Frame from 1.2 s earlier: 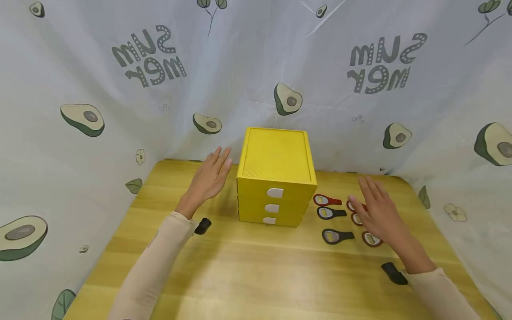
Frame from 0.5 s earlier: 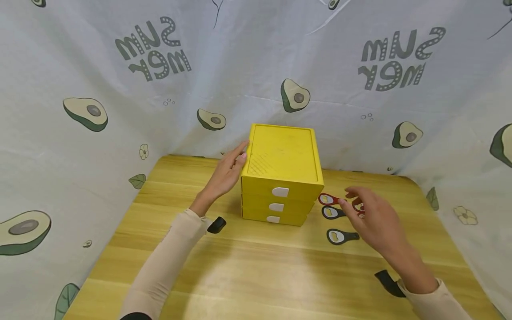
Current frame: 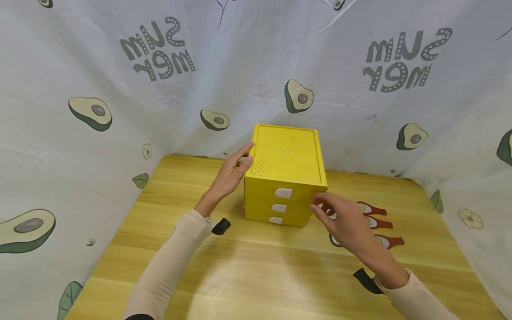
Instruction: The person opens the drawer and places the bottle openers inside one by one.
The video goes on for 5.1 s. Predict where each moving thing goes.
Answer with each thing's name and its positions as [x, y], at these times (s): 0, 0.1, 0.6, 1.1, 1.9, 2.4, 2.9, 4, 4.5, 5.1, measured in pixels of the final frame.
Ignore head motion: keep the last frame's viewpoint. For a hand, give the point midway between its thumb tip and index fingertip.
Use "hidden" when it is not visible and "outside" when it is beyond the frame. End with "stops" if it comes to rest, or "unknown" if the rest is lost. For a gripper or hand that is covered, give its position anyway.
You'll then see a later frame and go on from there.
yellow top drawer with white handle: [285, 190] [285, 190] [285, 190] [285, 190] [284, 197] [285, 201] [285, 204] [285, 216] stops
right hand: [323, 207] [319, 206] [306, 199] [300, 197] [300, 205] [299, 213] [300, 221] [301, 243] [303, 244] [347, 241]

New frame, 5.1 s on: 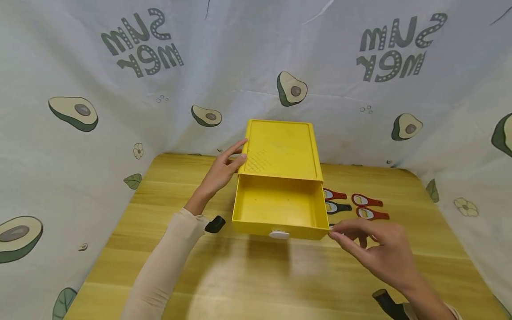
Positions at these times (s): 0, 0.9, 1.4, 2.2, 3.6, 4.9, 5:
black bottle opener: [343, 232] [343, 232] [339, 229] [337, 229] [346, 210] [331, 188] [326, 187]
right hand: [343, 236] [354, 224] [340, 234] [339, 235] [350, 215] [338, 194] [333, 194]

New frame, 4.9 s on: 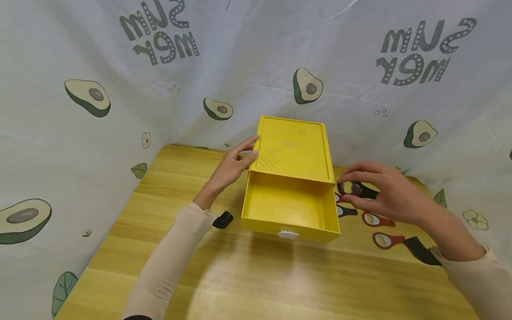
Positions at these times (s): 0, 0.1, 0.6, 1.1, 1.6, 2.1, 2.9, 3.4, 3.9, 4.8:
black bottle opener: [357, 189] [353, 189] [330, 183] [301, 187] [274, 195] [269, 200] stops
right hand: [354, 196] [349, 195] [327, 191] [298, 195] [277, 204] [271, 206] [285, 198] [297, 194] [320, 190] [370, 185]

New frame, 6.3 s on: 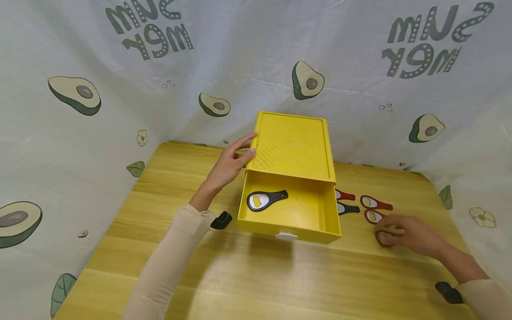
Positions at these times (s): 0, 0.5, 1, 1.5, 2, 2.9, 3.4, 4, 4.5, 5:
red bottle opener: [390, 237] [389, 237] [388, 237] [387, 236] [384, 225] [373, 208] [368, 199] [360, 192] [346, 189] [325, 190]
right hand: [389, 237] [388, 244] [388, 242] [386, 240] [384, 228] [375, 212] [366, 203] [362, 196] [346, 195] [326, 199]

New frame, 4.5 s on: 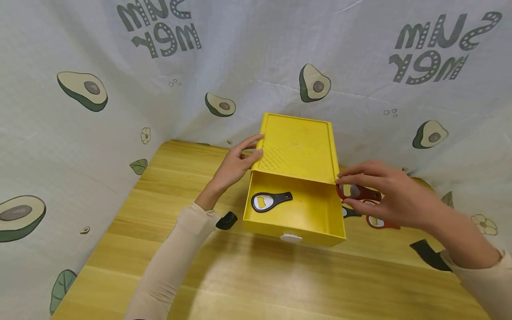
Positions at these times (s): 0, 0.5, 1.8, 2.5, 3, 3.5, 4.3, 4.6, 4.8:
red bottle opener: [358, 191] [337, 192] [310, 207] [304, 210] [310, 208] stops
right hand: [354, 198] [335, 201] [306, 215] [308, 211] [335, 214] [347, 245] [317, 250] [314, 246] [313, 244]

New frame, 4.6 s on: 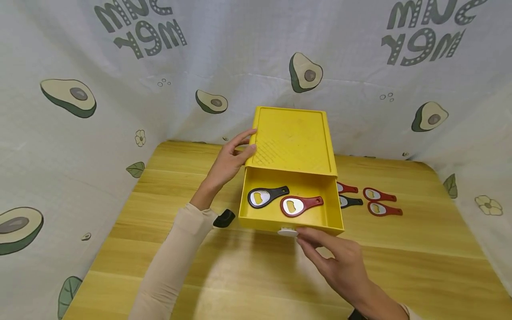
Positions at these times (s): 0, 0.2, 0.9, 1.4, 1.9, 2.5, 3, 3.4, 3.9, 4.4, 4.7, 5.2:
yellow top drawer with white handle: [291, 210] [291, 210] [290, 201] [290, 191] [289, 182] stops
right hand: [308, 240] [308, 239] [306, 224] [304, 206] [305, 190] [306, 185] [307, 199] [302, 200] [299, 200] [299, 201] [300, 208] [299, 218]

